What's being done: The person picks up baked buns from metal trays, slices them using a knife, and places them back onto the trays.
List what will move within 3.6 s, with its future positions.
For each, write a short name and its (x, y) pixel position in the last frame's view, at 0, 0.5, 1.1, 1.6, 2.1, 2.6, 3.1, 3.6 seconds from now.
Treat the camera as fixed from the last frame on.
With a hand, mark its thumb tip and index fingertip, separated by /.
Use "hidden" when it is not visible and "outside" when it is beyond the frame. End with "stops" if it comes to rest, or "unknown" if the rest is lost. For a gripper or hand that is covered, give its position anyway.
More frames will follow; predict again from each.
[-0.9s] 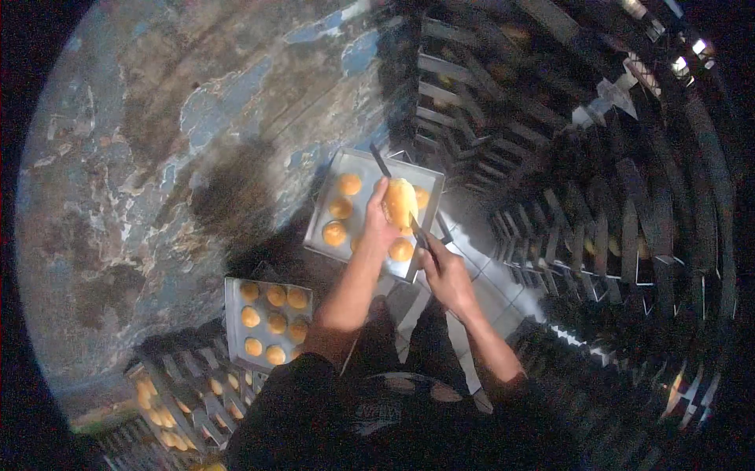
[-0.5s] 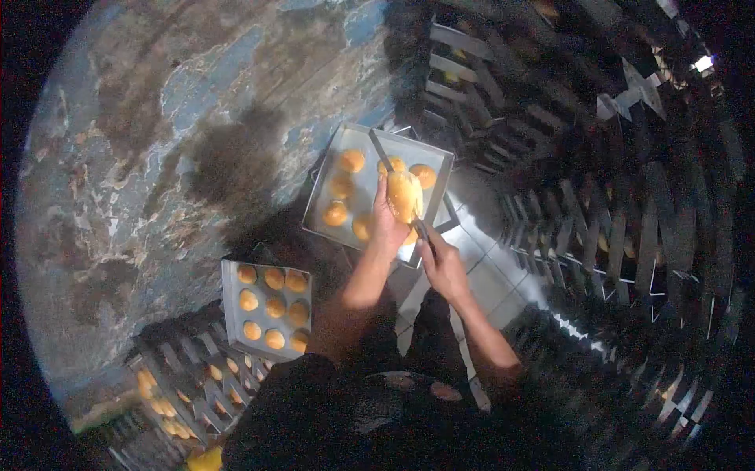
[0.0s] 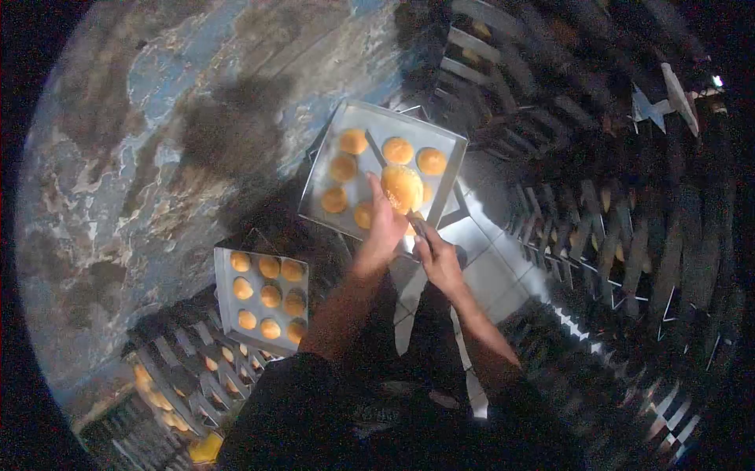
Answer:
long knife with dark handle: (400, 192) (433, 273) (463, 262) (484, 232) (498, 294) (517, 350) (517, 318) (510, 284)
round golden bun: (402, 188) (375, 178) stops
round golden bun: (425, 193) (425, 193) (434, 192) (437, 190) (475, 236) (504, 280) (515, 304) (501, 272)
left hand: (368, 175)/(400, 171) (374, 183)/(367, 170) (439, 201)/(421, 184) (387, 152)/(428, 151) (396, 139)/(460, 154) (458, 175)/(488, 178) (486, 209)/(502, 208) (474, 199)/(489, 202)
right hand: (419, 240)/(419, 223) (454, 315)/(450, 304) (471, 299)/(471, 292) (486, 311)/(491, 284) (491, 377)/(508, 344) (505, 401)/(520, 365) (512, 365)/(524, 332) (510, 327)/(515, 297)

